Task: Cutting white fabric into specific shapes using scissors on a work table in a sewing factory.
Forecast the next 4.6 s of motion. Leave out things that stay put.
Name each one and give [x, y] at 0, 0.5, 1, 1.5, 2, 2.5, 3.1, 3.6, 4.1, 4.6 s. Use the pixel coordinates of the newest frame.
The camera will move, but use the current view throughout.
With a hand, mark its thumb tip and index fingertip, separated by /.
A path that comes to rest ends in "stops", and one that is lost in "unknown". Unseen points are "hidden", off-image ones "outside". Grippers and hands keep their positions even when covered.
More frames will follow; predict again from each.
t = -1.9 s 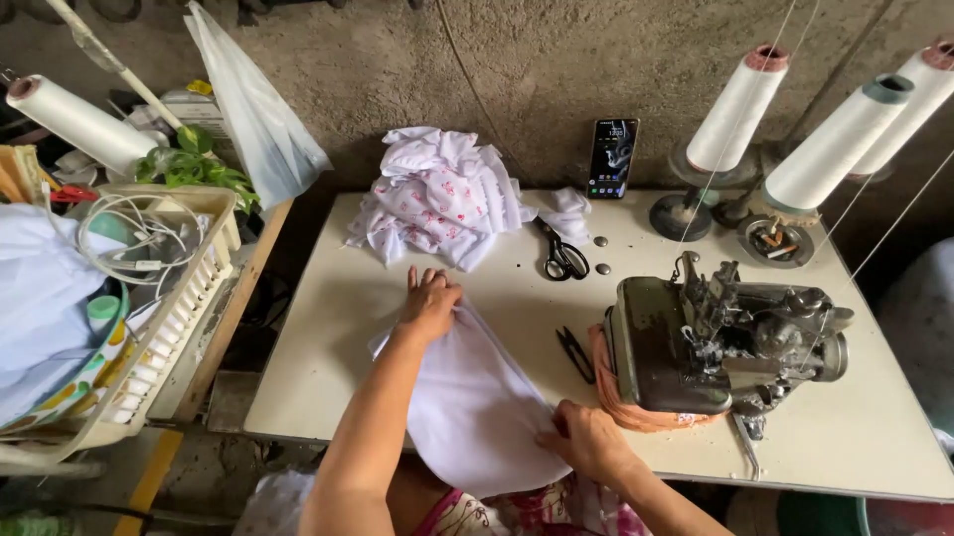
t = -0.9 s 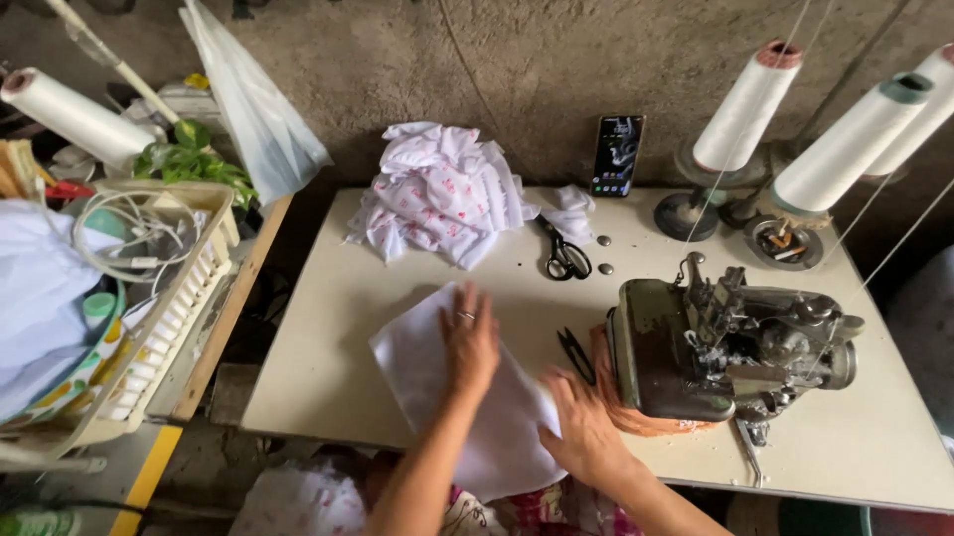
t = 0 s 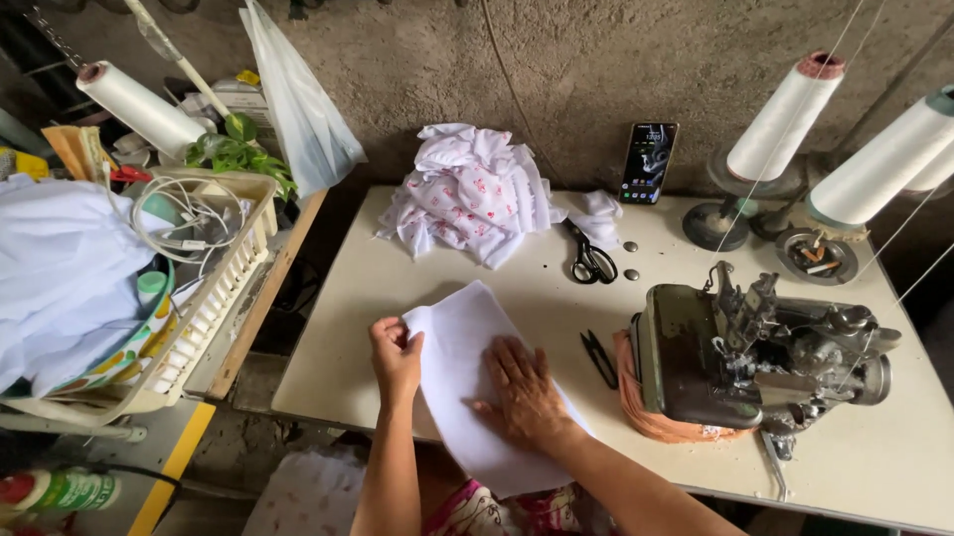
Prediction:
white fabric piece: [480, 380] [480, 379] [483, 387] [486, 391] [442, 389] [435, 384] [471, 374] [467, 372] [475, 381] [473, 373]
left hand: [418, 334]/[395, 321] [423, 340]/[394, 320] [480, 311]/[465, 288] [463, 319]/[450, 299] [424, 333]/[413, 309] [359, 329]/[367, 287] [431, 270]/[422, 245] [466, 338]/[435, 318] [408, 344]/[363, 334] [448, 440]/[440, 446]
right hand: [472, 403]/[489, 348] [472, 402]/[489, 348] [480, 413]/[496, 357] [561, 433]/[571, 406] [546, 443]/[544, 425] [570, 420]/[582, 410] [559, 410]/[578, 404] [496, 431]/[507, 368] [523, 338]/[541, 319] [581, 279]/[589, 262]

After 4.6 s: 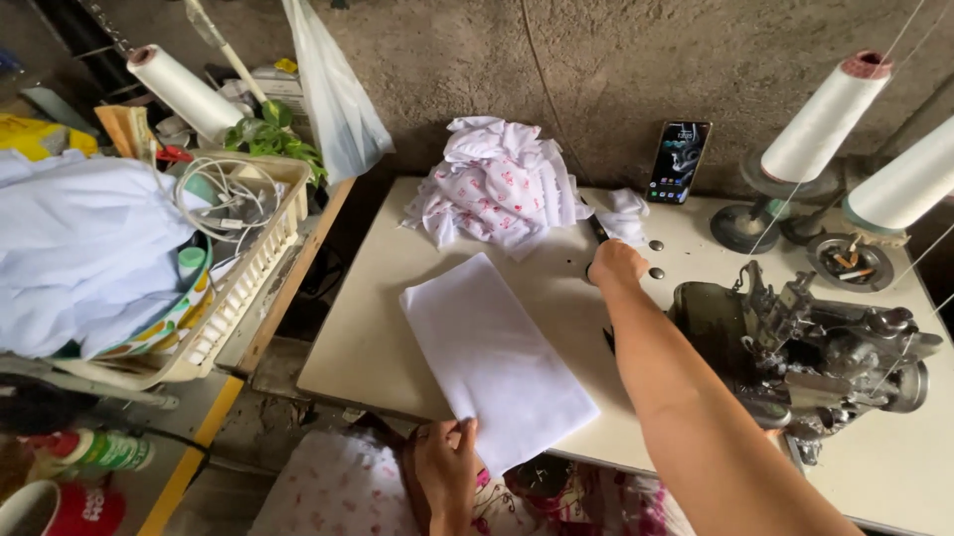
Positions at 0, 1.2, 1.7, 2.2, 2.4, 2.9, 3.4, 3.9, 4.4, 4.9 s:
large black scissors: [602, 243] [655, 501] [650, 480] [630, 484] [628, 484] [625, 485] [625, 480] [616, 474] [605, 449] [609, 439]
left hand: [470, 421]/[462, 427] [503, 383]/[510, 385] [496, 458]/[488, 467] [489, 472]/[474, 471] [566, 458]/[545, 412] [573, 434]/[553, 389] [551, 429]/[550, 390] [550, 440]/[555, 398] [555, 438]/[560, 401] [568, 449]/[562, 407]
right hand: [605, 272]/[614, 257] [708, 494]/outside [693, 467]/[647, 521] [664, 482]/[632, 526] [660, 485]/[636, 526] [647, 492]/[643, 533] [652, 469]/[625, 525] [651, 475]/[632, 528] [627, 452]/[614, 495] [635, 434]/[607, 484]

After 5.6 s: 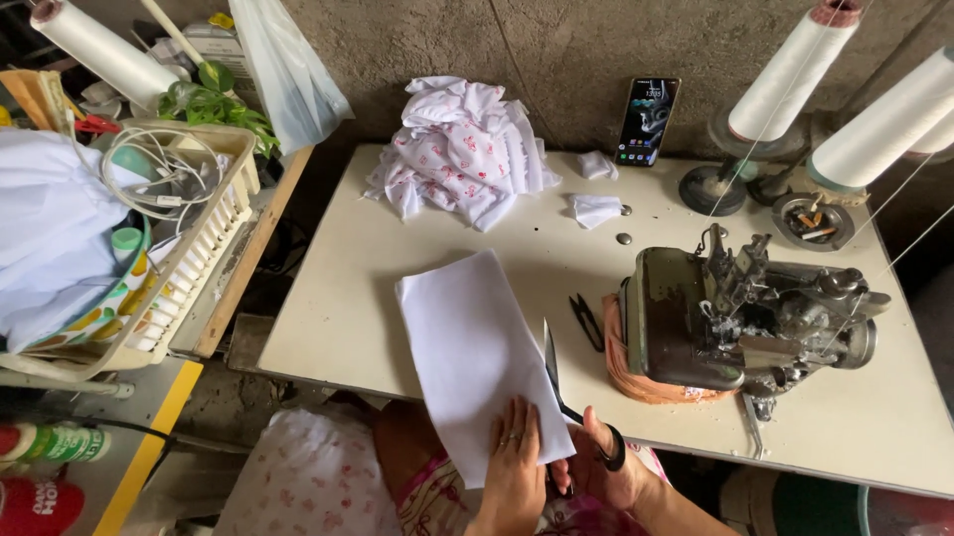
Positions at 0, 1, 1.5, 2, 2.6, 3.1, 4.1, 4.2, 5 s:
white fabric piece: [480, 362] [480, 374] [475, 378] [473, 381] [470, 380] [471, 378] [465, 358] stops
large black scissors: [562, 405] [520, 395] [483, 378] [457, 354] [436, 335] [454, 312] [466, 275] [461, 277] [531, 274]
left hand: [541, 447]/[531, 406] [534, 466]/[527, 424] [531, 468]/[524, 423] [528, 469]/[522, 430] [526, 469]/[517, 434] [529, 474]/[525, 434] [478, 325]/[443, 316] [504, 382]/[470, 369] [488, 385]/[468, 396]
right hand: [591, 408]/[558, 460] [583, 378]/[552, 426] [576, 356]/[547, 404] [569, 333]/[538, 386] [542, 307]/[529, 353] [529, 286]/[524, 327] [481, 287]/[492, 314] [482, 288]/[493, 319] [542, 310]/[558, 291]

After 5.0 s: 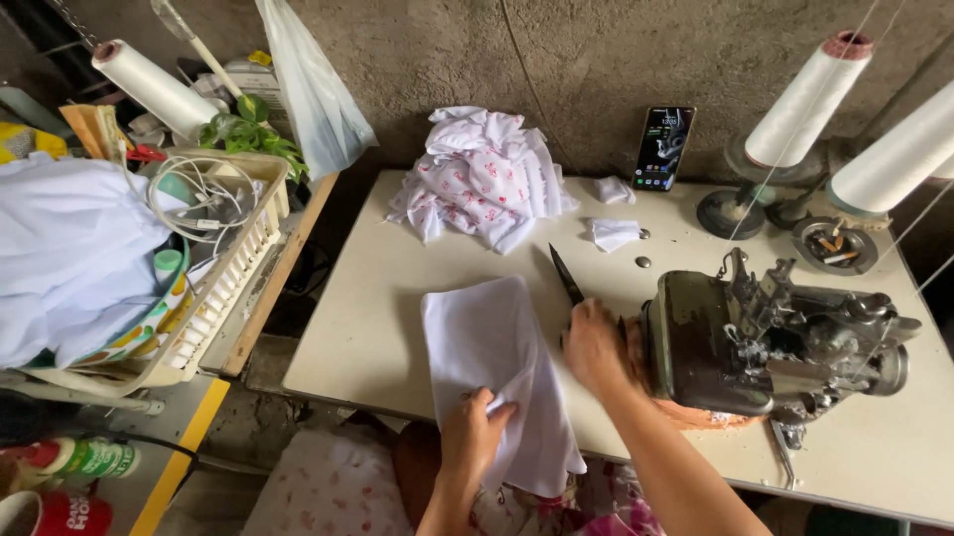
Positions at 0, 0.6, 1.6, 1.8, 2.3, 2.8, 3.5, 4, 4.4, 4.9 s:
white fabric piece: [495, 378] [475, 341] [454, 283] [457, 290] [376, 362] [366, 359] stops
white fabric piece: hidden hidden [486, 372] [500, 385] [542, 472] [513, 374] [481, 276] [498, 362] [499, 353] [501, 351]
left hand: [513, 406]/[492, 417] [474, 339]/[461, 344] [406, 300]/[375, 309] [441, 329]/[424, 345] [336, 352]/[289, 350] [472, 404]/[476, 380] [408, 326]/[404, 312] [441, 379]/[448, 383] [451, 339]/[441, 346] [438, 326]/[435, 334]
right hand: [565, 332]/[580, 313] [516, 313]/[498, 282] [533, 415]/[531, 424] [567, 437]/[540, 441] [571, 518]/[560, 508] [531, 328]/[527, 326] [561, 282]/[554, 266] [552, 338]/[552, 337] [524, 305]/[537, 296] [528, 300]/[541, 291]

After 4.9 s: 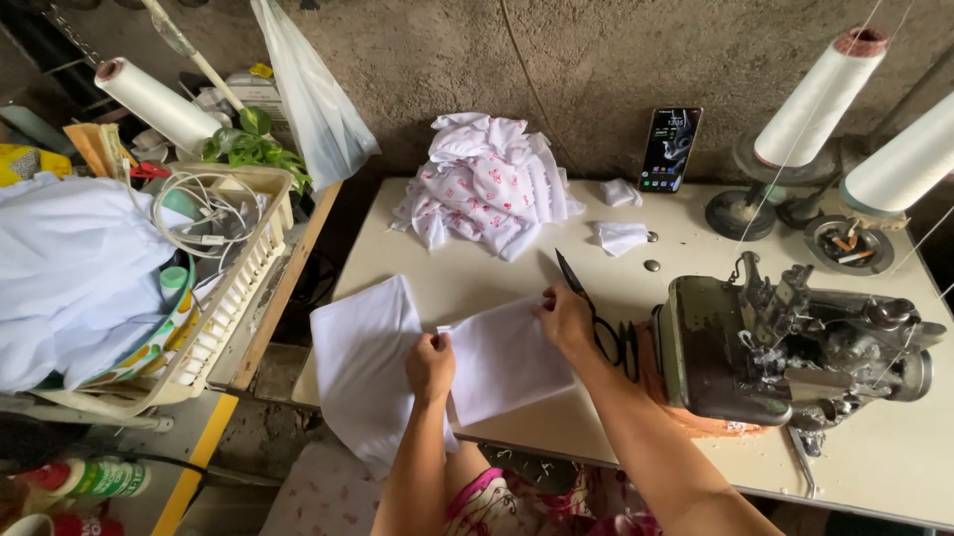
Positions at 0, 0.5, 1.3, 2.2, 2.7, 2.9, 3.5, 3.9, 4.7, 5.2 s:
white fabric piece: [507, 360] [506, 358] [497, 358] [508, 362] [492, 357] [495, 367] [539, 358] [522, 355] [494, 336] [515, 334]
left hand: [444, 336]/[441, 343] [444, 329]/[438, 331] [492, 366]/[474, 333] [501, 346]/[490, 325] [441, 367]/[432, 366] [436, 375]/[438, 364] [484, 343]/[465, 354] [471, 344]/[459, 353] [451, 323]/[444, 315] [511, 316]/[485, 294]
right hand: [533, 308]/[545, 299] [533, 309]/[545, 299] [494, 363]/[510, 317] [542, 374]/[549, 362] [559, 349]/[557, 331] [571, 348]/[561, 341] [545, 288]/[548, 276] [538, 285]/[544, 267] [500, 343]/[521, 299] [517, 306]/[523, 274]

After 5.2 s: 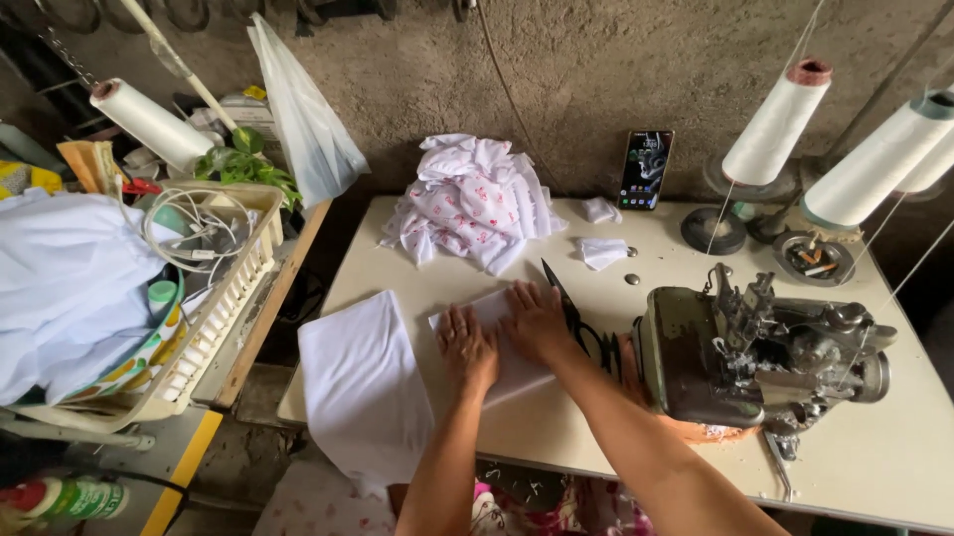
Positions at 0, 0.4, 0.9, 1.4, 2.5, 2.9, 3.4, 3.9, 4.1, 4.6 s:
white fabric piece: [499, 347] [491, 346] [486, 342] [482, 344] [482, 343] [486, 342] [483, 346] [484, 350] [487, 353] [495, 374]
large black scissors: [575, 320] [575, 320] [601, 417] [625, 478] [564, 423] [570, 410] [582, 401] [583, 409] [582, 417] [579, 433]
left hand: [495, 329]/[470, 308] [490, 332]/[462, 312] [545, 390]/[538, 365] [529, 363]/[524, 362] [527, 368]/[528, 368] [534, 378]/[474, 338] [527, 370]/[514, 328] [528, 377]/[515, 337] [530, 381]/[514, 344] [527, 400]/[519, 365]
right hand: [500, 319]/[506, 289] [526, 342]/[532, 315] [581, 411]/[591, 415] [641, 454]/[611, 519] [579, 393]/[552, 449] [609, 389]/[564, 440] [611, 384]/[570, 438] [589, 400]/[587, 439] [599, 408]/[587, 453] [596, 414]/[587, 459]

